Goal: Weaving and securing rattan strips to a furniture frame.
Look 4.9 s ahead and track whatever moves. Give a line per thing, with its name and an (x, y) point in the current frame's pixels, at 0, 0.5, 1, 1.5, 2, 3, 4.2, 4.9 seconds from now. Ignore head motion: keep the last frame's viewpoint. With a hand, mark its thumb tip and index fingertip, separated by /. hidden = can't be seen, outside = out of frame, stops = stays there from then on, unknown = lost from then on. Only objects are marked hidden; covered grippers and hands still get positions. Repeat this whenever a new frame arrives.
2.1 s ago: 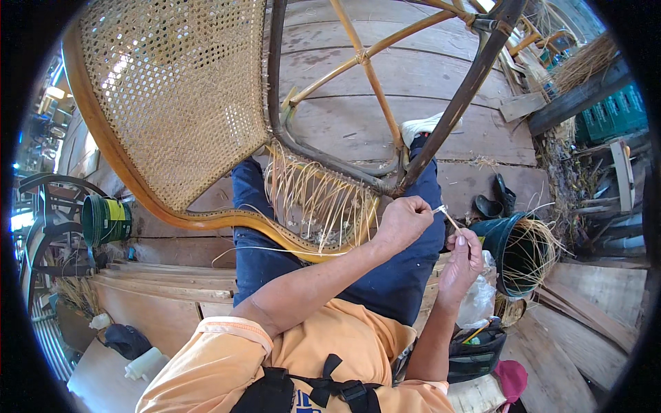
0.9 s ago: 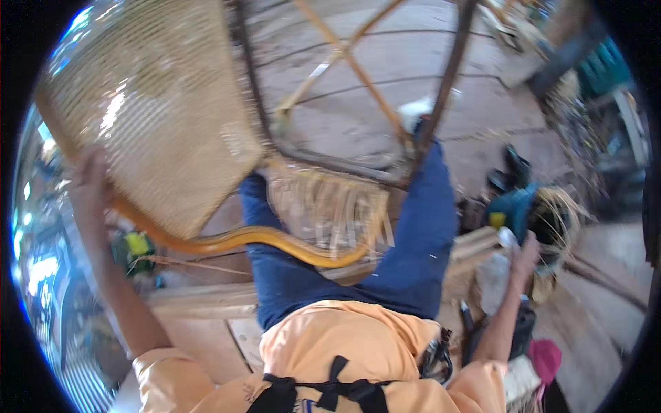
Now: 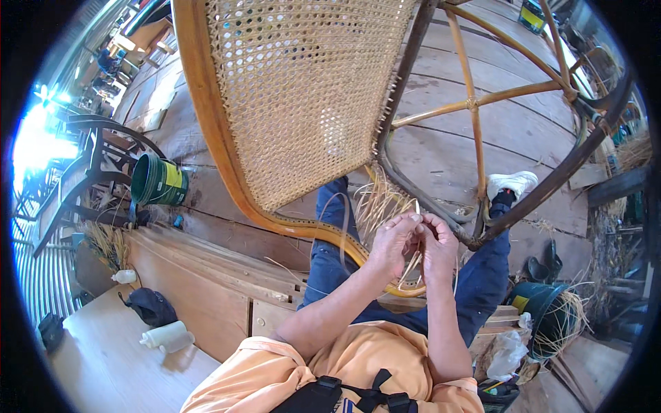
long thin rattan strip: (387, 253) (357, 218) (364, 218) (363, 219) (364, 214) (373, 203) (344, 191) (340, 177)
left hand: (416, 217)/(417, 217) (351, 223)/(346, 216) (367, 233)/(359, 223) (368, 228)/(359, 220) (367, 224)/(358, 215) (376, 174)/(371, 179) (355, 161)/(346, 166) (349, 155)/(344, 164)
right hand: (421, 223)/(421, 215) (401, 172)/(399, 173) (386, 165)/(385, 166) (381, 170)/(383, 171) (382, 164)/(385, 167) (384, 167)/(381, 164) (524, 349)/(522, 346) (400, 394)/(403, 393)

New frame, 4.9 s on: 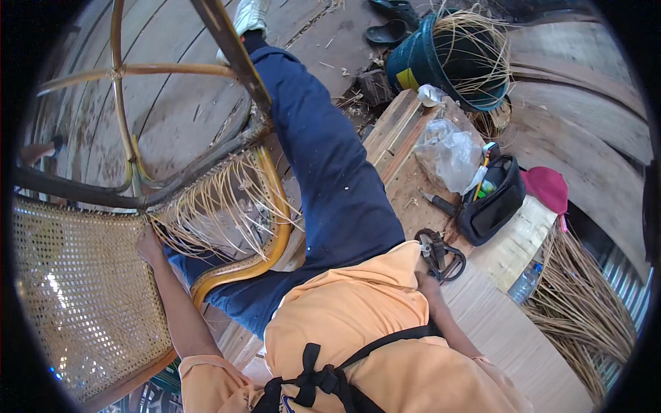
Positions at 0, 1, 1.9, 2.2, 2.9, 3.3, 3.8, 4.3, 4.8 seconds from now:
long thin rattan strip: (165, 240) (165, 234) (168, 235) (170, 234) (169, 234) (170, 233) (168, 235) (178, 233) (189, 231)
left hand: (147, 225)/(154, 230) (149, 218)/(157, 220) (153, 221)/(159, 223) (154, 223)/(160, 225) (152, 221)/(161, 225) (152, 222)/(160, 224) (152, 222)/(160, 226) (164, 232)/(160, 236) (164, 224)/(169, 226)
right hand: (412, 277)/(415, 270) (438, 258)/(438, 255) (426, 182)/(421, 168) (454, 181)/(451, 167) (460, 172)/(460, 167) (467, 177)/(467, 170) (475, 172)/(474, 168) (511, 174)/(507, 166) (200, 153)/(197, 154)

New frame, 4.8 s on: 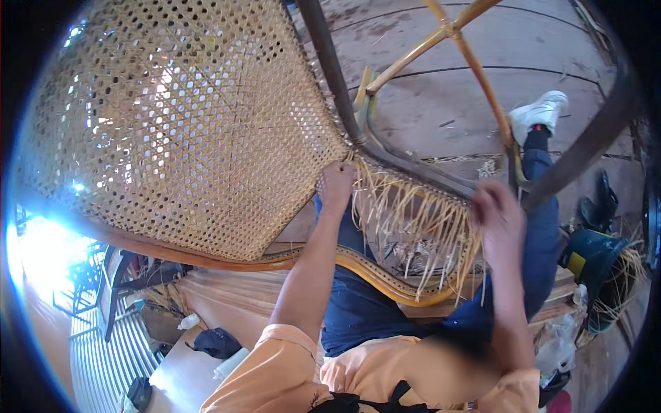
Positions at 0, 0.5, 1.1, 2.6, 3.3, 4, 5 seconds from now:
long thin rattan strip: (356, 196) (361, 198) (359, 200) (358, 203) (329, 191) (324, 199) (316, 216)
left hand: (344, 167)/(343, 172) (350, 169)/(347, 175) (350, 170)/(348, 176) (345, 180)/(345, 183) (318, 216)/(320, 221) (316, 243)/(317, 241) (305, 243)/(302, 243)
right hand: (482, 194)/(476, 189) (367, 148)/(365, 144) (362, 152)/(362, 152) (361, 152)/(361, 152) (565, 264)/(563, 255) (468, 379)/(472, 377) (491, 395)/(489, 394)

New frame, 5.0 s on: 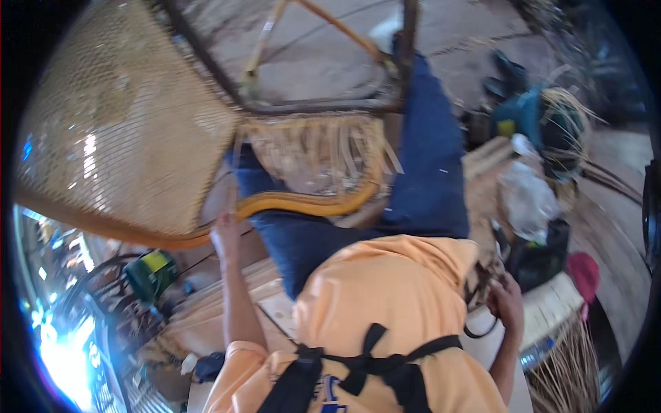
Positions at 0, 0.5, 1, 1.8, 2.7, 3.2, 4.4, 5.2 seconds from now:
rattan settee frame with woven cane back: (217, 77) (217, 77) (217, 77) (217, 77) (217, 77) (217, 77) (166, 16) outside
long thin rattan strip: (233, 186) (248, 202) (233, 218) (219, 249) (300, 263) (295, 215) (224, 253) (181, 239)
black loop-handled scissors: (487, 294) (499, 281) (411, 186) (238, 241) hidden hidden hidden hidden
left hand: (232, 213)/(232, 217) (244, 219)/(244, 221) (228, 235)/(230, 239) (217, 261)/(219, 263) (389, 212)/(392, 208) (40, 198)/(47, 191) (118, 226)/(121, 221) (52, 128)/(53, 126)
right hand: (493, 280)/(490, 282) (501, 283)/(493, 267) (395, 186)/(394, 188) (235, 253)/(262, 242) (479, 248)/(488, 237) (430, 212)/(422, 207) (413, 28)/(428, 27) (399, 37)/(400, 44)

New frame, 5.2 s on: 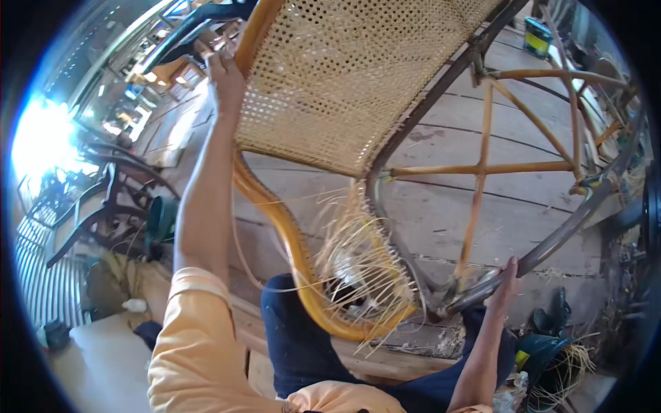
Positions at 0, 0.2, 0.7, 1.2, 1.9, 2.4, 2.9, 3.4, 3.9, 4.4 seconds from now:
rattan settee frame with woven cane back: (423, 119) (436, 100) (472, 109) (451, 123) (461, 122) (445, 137) (445, 137) (445, 137) (450, 153) (445, 184)
long thin rattan strip: (248, 274) (250, 271) (261, 254) (264, 251) (269, 246) (337, 296) (239, 312) (293, 270) (264, 264) (265, 294)
left hand: (218, 60)/(218, 56) (249, 18)/(249, 15) outside outside (303, 275)/(304, 271) (301, 294)/(304, 296) (280, 301)/(278, 303) (378, 249)/(380, 252) (364, 228)/(372, 222) (346, 255)/(355, 250)
right hand: (509, 256)/(505, 259) (510, 259)/(508, 262) (517, 257)/(516, 260) (508, 259)/(503, 267) (440, 238)/(431, 239) (370, 278)/(375, 266) unknown

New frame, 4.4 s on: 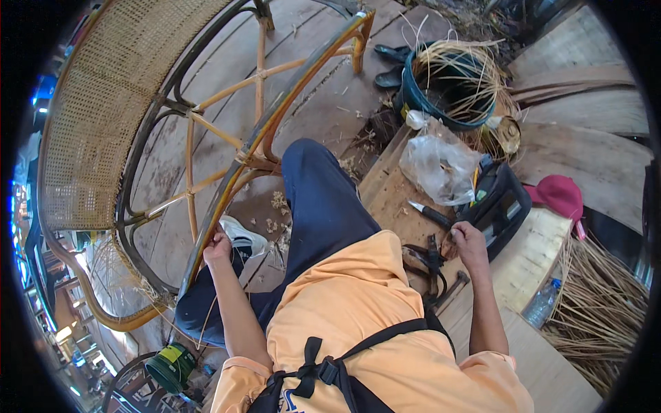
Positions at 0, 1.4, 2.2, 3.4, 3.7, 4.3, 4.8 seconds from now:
rattan settee frame with woven cane back: (176, 129) (176, 122) (176, 122) (176, 122) (180, 122) (204, 113) (199, 131)
long thin rattan strip: (207, 315) (215, 349) hidden (189, 239) (181, 314) (174, 85) (202, 179)
dark metal cutting pliers: (434, 258) (434, 258) (434, 258) (258, 213) (231, 160) (243, 135) (206, 101)
left hand: (207, 234)/(206, 224) (264, 249)/(269, 257) (275, 253)/(278, 260) (146, 194)/(153, 190) (166, 111)/(174, 114) (176, 87)/(181, 95) (156, 148)/(159, 144)
right hand: (456, 231)/(455, 230) (446, 239)/(443, 237) (417, 304)/(427, 306) (284, 237)/(283, 232) (246, 175)/(247, 179) (260, 157)/(260, 160) (208, 108)/(211, 108)

